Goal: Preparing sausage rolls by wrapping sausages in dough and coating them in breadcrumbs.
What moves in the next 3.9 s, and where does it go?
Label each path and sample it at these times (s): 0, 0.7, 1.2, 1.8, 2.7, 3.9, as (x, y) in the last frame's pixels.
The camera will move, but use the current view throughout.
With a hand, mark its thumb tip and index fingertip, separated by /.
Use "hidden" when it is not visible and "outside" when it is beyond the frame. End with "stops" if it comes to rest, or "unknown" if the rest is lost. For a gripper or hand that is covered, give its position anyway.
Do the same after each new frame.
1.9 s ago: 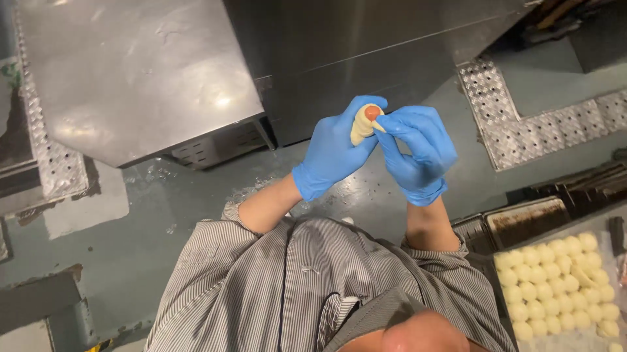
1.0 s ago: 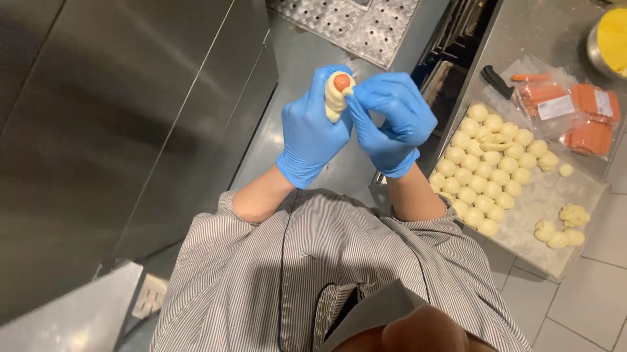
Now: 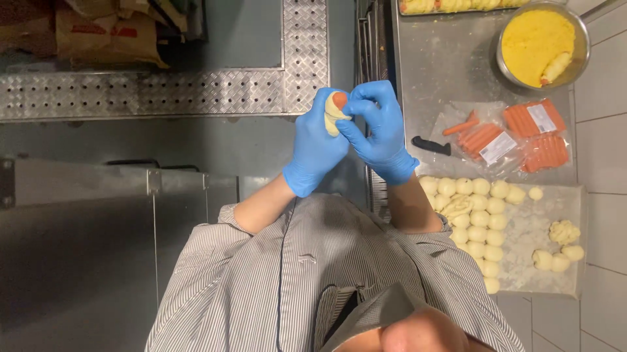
dough-wrapped sausage: (335, 111) (392, 20) outside (451, 1) hidden (436, 31)
left hand: (351, 116)/(343, 99) outside outside outside outside outside
right hand: (335, 125)/(348, 109) outside outside outside outside (473, 7)/(456, 10)

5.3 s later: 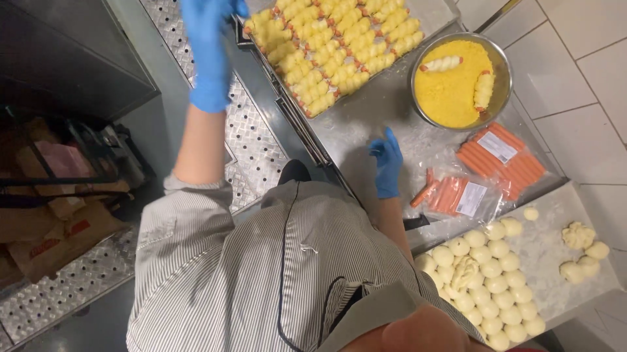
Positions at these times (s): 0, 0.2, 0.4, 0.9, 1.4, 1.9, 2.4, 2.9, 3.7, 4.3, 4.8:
bunch of dough strips: (464, 273) (464, 273) (464, 273) (464, 273) (467, 268) (477, 292) (486, 189) (454, 134) (394, 123) (377, 144) (452, 255)
single dough strip: hidden hidden hidden hidden hidden hidden hidden hidden hidden (486, 194) (504, 244)
left hand: (241, 14)/outside (224, 0)/outside (328, 76)/(338, 64) (397, 180)/(402, 170) (405, 170)/(408, 164) (403, 165)/(409, 158) (486, 205)/(510, 182) (448, 139)/(461, 123) (383, 150)/(402, 118) (395, 148)/(402, 150) (490, 231)/(503, 233)
right hand: (385, 142)/(386, 126) (391, 143)/(393, 127) (392, 152)/(401, 134) (443, 218)/(447, 209) (463, 266)/(489, 272) (482, 294)/(492, 297) (503, 204)/(524, 191) (467, 160)/(520, 132) (429, 157)/(431, 110) (503, 208)/(503, 181) (519, 259)/(539, 242)

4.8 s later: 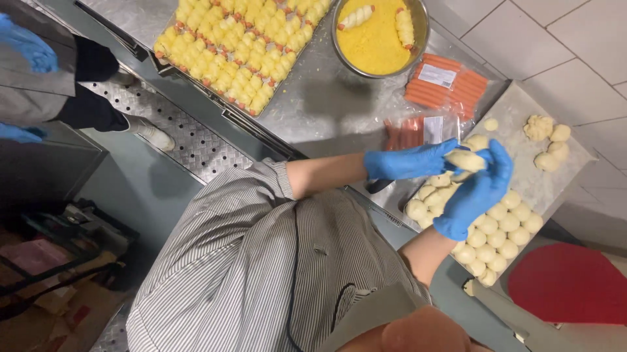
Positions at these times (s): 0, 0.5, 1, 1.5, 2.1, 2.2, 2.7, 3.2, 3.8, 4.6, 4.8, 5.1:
single dough strip: (465, 160) (359, 123) (293, 138) (276, 126) (286, 140) (292, 131) (381, 148) (449, 160) (436, 155) (346, 102) (325, 96) (322, 89)
sausage: (391, 140) (391, 140) (391, 140) (391, 140) (391, 140) (391, 140) (391, 140) (391, 140) (390, 161) (326, 78) (312, 83) (316, 92)
left hand: (450, 154)/(464, 151) (350, 106)/(348, 81) (255, 96)/(271, 117) (279, 114)/(289, 127) (224, 70)/(240, 104) (236, 61)/(245, 101) (385, 105)/(381, 127) (384, 133)/(390, 134) (385, 161)/(393, 156) (328, 90)/(321, 58) (309, 98)/(301, 64) (306, 111)/(312, 83)
right hand: (481, 167)/(491, 145) (350, 123)/(354, 109) (297, 145)/(298, 137) (293, 144)/(289, 138) (297, 147)/(295, 133) (305, 144)/(303, 130) (362, 153)/(379, 133) (452, 163)/(449, 164) (429, 155)/(441, 150) (348, 105)/(356, 91) (329, 100)/(335, 94) (325, 92)/(335, 100)

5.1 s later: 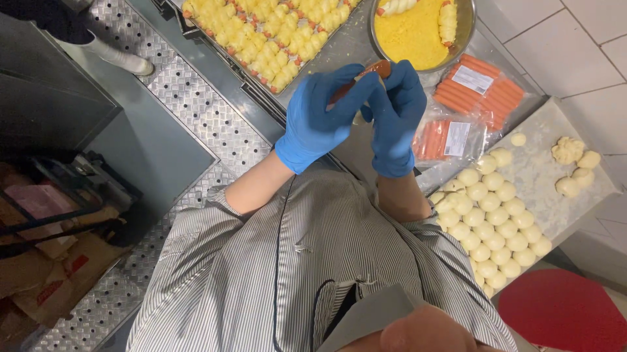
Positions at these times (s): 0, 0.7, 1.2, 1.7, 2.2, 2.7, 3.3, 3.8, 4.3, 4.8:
single dough strip: (369, 78) (355, 93) (332, 94) (311, 91) (309, 79) (309, 109) (320, 93) (322, 95) (344, 111) (356, 111)
sausage: (361, 80) (345, 93) (323, 87) (304, 78) (293, 66) (305, 112) (323, 86) (326, 102) (349, 111) (363, 110)
left hand: (346, 99)/(363, 70) (344, 99)/(344, 89) (310, 85)/(327, 95) (296, 83)/(311, 91) (301, 99)/(296, 96) (303, 124)/(299, 123) (298, 113)/(314, 103) (319, 98)/(308, 105) (340, 119)/(359, 123) (369, 142)/(373, 133)
right hand: (371, 82)/(381, 92) (370, 101)/(359, 69) (347, 118)/(342, 137) (333, 135)/(315, 122) (321, 102)/(313, 68) (302, 107)/(289, 90) (310, 122)/(315, 136) (335, 95)/(328, 86) (361, 104)/(365, 92) (380, 108)/(390, 94)

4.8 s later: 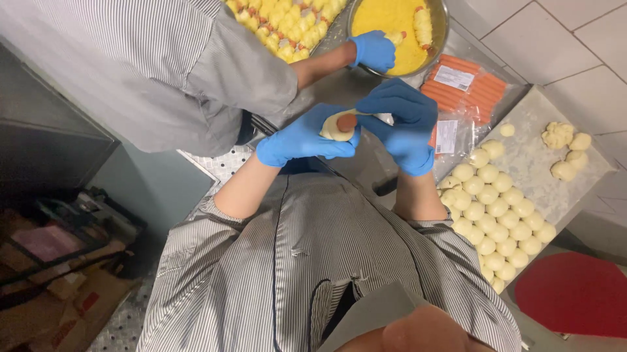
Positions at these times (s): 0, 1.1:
single dough strip: (335, 126) (475, 274)
sausage: (343, 123) (479, 272)
left hand: (352, 154)/(355, 144) (472, 291)/(485, 288)
right hand: (358, 120)/(365, 107) (480, 303)/(505, 306)

